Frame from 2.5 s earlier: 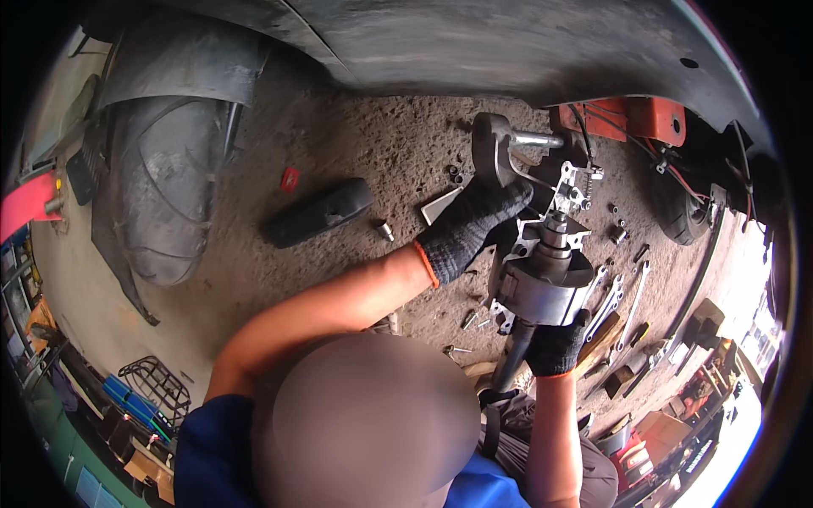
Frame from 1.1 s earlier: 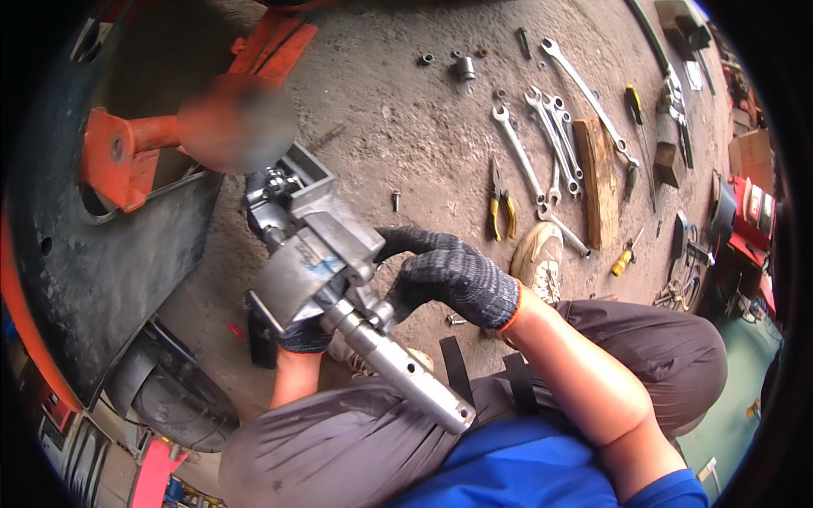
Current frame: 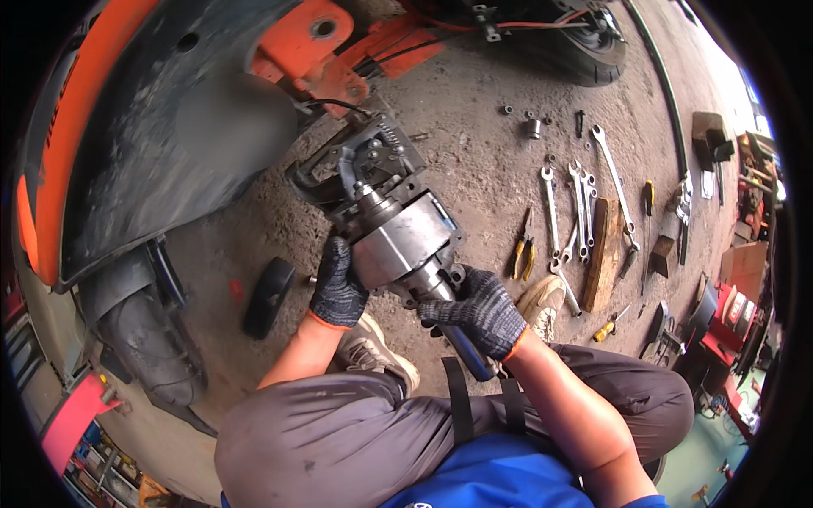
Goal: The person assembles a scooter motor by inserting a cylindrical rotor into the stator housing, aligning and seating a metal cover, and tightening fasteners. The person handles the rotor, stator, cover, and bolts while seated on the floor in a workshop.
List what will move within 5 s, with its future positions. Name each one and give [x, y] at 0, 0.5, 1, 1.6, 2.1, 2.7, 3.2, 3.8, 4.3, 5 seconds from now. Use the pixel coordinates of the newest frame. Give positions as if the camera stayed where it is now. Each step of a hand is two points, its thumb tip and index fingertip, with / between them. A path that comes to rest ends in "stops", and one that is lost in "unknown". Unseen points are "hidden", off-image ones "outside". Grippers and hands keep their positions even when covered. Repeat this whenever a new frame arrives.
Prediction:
cylindrical steel rotor with shaft: [404, 244] [420, 231] [418, 227] [433, 240] [424, 243] [416, 247] [424, 248] [416, 266] [424, 248] [432, 242]
cast metal motor housing with bracket: [379, 203] [379, 204] [379, 205] [383, 210] [375, 211] [367, 214] [376, 220] [380, 209] [385, 197] [387, 187]
left hand: [328, 234]/[371, 211] [337, 216]/[359, 193] [345, 204]/[374, 188] [354, 220]/[373, 202] [345, 227]/[363, 206] [341, 223]/[361, 206] [342, 217]/[363, 197] [371, 234]/[382, 199] [385, 249]/[391, 204] [405, 246]/[390, 206]
right hand: [421, 313]/[431, 299] [444, 294]/[453, 238] [450, 292]/[464, 238] [459, 328]/[484, 256] [455, 360]/[466, 341] [451, 368]/[457, 348] [445, 366]/[458, 344] [446, 288]/[437, 214] [436, 281]/[446, 204] [438, 289]/[449, 193]

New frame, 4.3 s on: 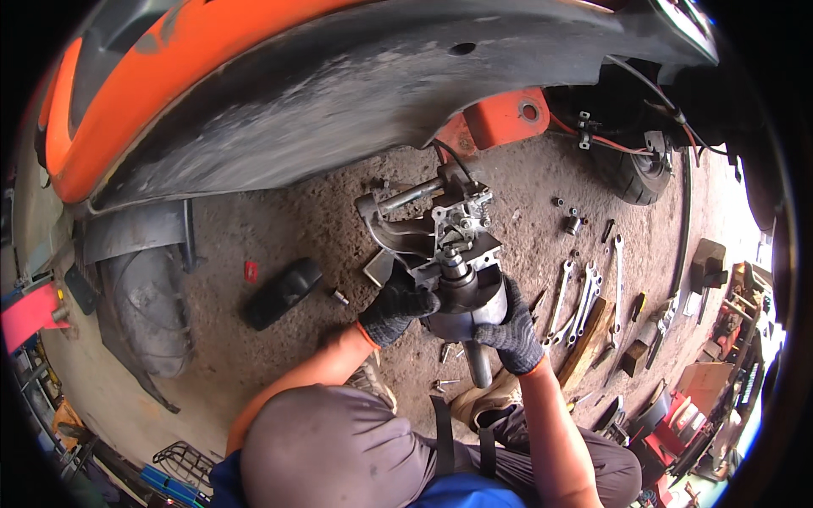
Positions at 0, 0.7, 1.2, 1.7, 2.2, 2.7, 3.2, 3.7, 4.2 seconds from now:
cylindrical steel rotor with shaft: [466, 305] [475, 302] [497, 254] [489, 255] [475, 260] [526, 290] [531, 362] [508, 290] [529, 253]
cast metal motor housing with bracket: [447, 248] [452, 240] [462, 206] [450, 206] [458, 201] [532, 223] [564, 193] [523, 197] [509, 205]
left hand: [436, 296]/[447, 255] [451, 297]/[443, 255] [473, 257]/[462, 222] [451, 254]/[441, 227] [453, 270]/[459, 239] [498, 246]/[496, 223] [442, 217]/[444, 198] [459, 201]/[459, 175] [450, 194]/[491, 180]
right hand: [473, 338]/[489, 270] [477, 346]/[498, 262] [502, 294]/[514, 215] [503, 298]/[509, 218] [509, 284]/[504, 262] [617, 252]/[554, 286] [691, 275]/[635, 315] [627, 259]/[567, 263] [593, 272]/[564, 228]

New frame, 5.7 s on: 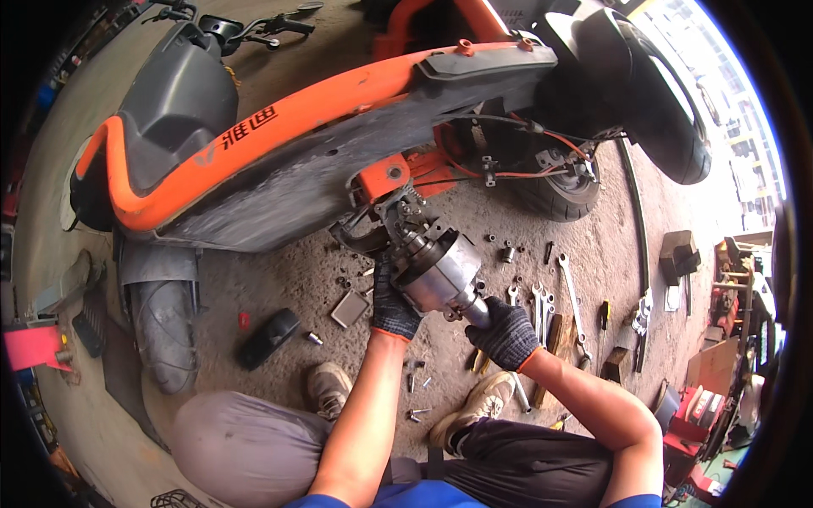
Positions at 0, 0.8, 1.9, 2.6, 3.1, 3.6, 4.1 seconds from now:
cylindrical steel rotor with shaft: [440, 273] [554, 281] [495, 272] stops
cast metal motor housing with bracket: [400, 232] [402, 267] [408, 274] [411, 269] [416, 267] [420, 268] [424, 266]
small metal bushing ring: hidden hidden hidden hidden [456, 323] [478, 328] [506, 304]
left hand: [390, 248]/[413, 232] [372, 243]/[403, 231] [374, 245]/[390, 222] [365, 248]/[392, 239] [372, 245]/[396, 232] stops
right hand: [469, 330]/[478, 313] [539, 335]/[545, 321] [489, 325]/[496, 312] [426, 365]/[420, 357] [467, 341]/[470, 327] [489, 338]/[477, 337] [517, 321]/[516, 312]

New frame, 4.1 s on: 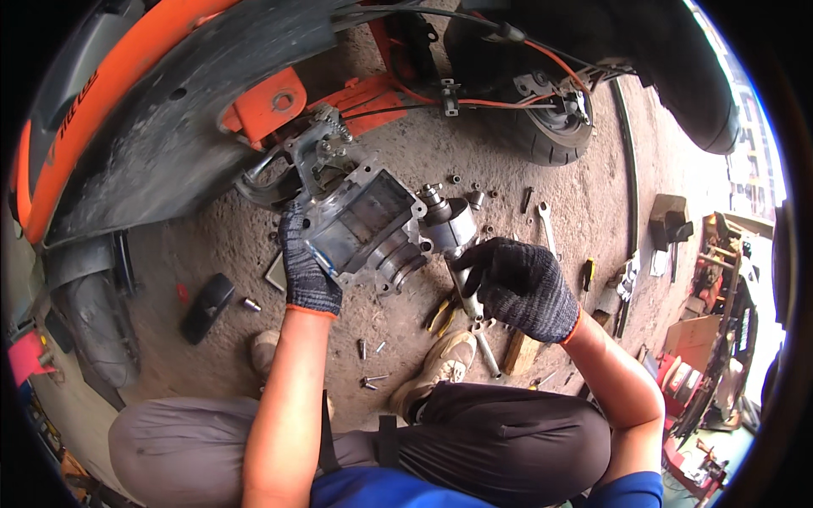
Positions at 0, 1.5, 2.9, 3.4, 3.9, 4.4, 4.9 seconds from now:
cylindrical steel rotor with shaft: [448, 226] [448, 226] [448, 226] [441, 227] [457, 219] [493, 269] [446, 281]
small metal bushing ring: [462, 274] [395, 260] [402, 268] [397, 278] [392, 275] [395, 266] [382, 268]
right hand: [477, 298]/[476, 286] [429, 272]/[412, 250] [390, 287]/[389, 266] [451, 288]/[467, 270] [479, 266]/[484, 251] [520, 319]/[526, 290] [502, 325]/[507, 288]

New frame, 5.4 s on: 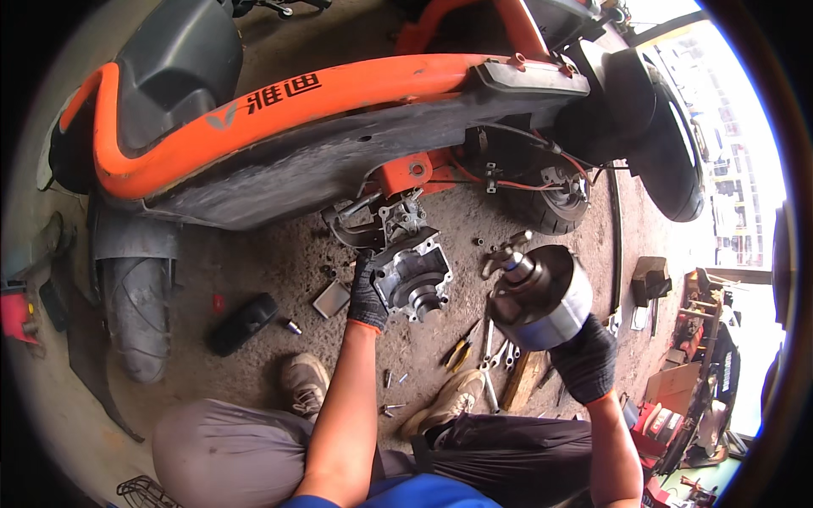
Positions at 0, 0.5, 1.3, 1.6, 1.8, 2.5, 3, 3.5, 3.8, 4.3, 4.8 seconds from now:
cylindrical steel rotor with shaft: [541, 298] [559, 330] [537, 363] [572, 388] [582, 379] [561, 373] [564, 373] [561, 377] [545, 379] [538, 376] [475, 283]
cast metal motor housing with bracket: [406, 267] [399, 258] [397, 243] stops
small metal bushing ring: [426, 305] [416, 296] [421, 280] stops
small blue curved pad: hidden hidden [525, 342] [533, 366] [540, 362] [519, 349] [523, 351] [520, 353] [526, 355] [498, 321] [498, 330]
left hand: [371, 251]/[402, 240] [350, 244]/[376, 236] [427, 244]/[420, 238] [548, 407]/[565, 340] [542, 405]/[565, 351] [514, 382]/[536, 355] [510, 378]/[536, 350] [507, 386]/[530, 354] [509, 376]/[531, 353] [498, 303]/[489, 293] [483, 315]/[483, 303]
right hand: [554, 337]/[563, 320] [575, 364]/[581, 347] [576, 367]/[582, 344] [576, 369]/[575, 349] [576, 369]/[575, 352] [560, 371]/[558, 346] [562, 374]/[560, 347] [560, 371]/[558, 354] [558, 373]/[558, 357] [562, 372]/[563, 359] [502, 310]/[499, 303]

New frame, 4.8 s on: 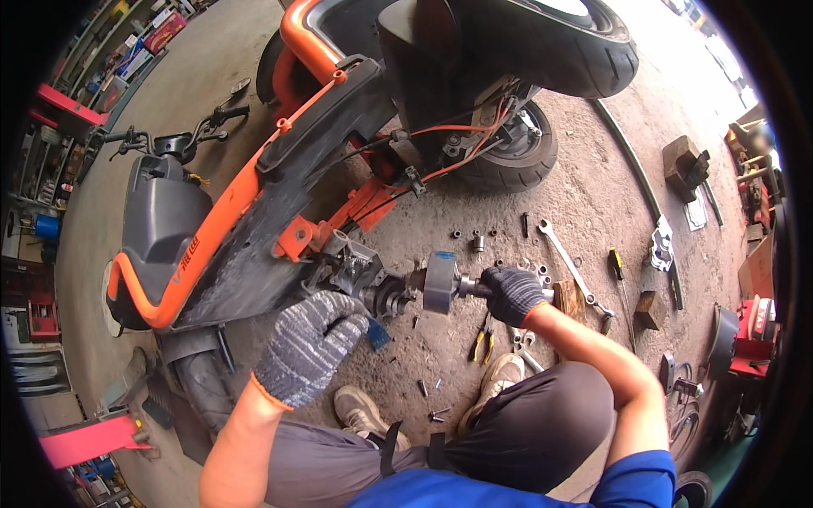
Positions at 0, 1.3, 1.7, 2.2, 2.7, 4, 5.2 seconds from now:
cylindrical steel rotor with shaft: [441, 282] [427, 251] [427, 251] [427, 251] [427, 251] hidden [459, 281]
small blue curved pad: [377, 334] [436, 339] [435, 320] hidden hidden [485, 241] hidden
left hand: [349, 328]/[351, 318] [426, 331]/[431, 308] [441, 345]/[436, 278] [434, 348]/[450, 295] [430, 340]/[446, 296] [497, 236]/[478, 211] [453, 291]/[457, 259]
right hand: [484, 293]/[481, 288] [455, 341]/[455, 334] [439, 330]/[446, 305] [441, 335]/[424, 323] [440, 334]/[423, 315] [506, 243]/[496, 219] [455, 259]/[447, 256]

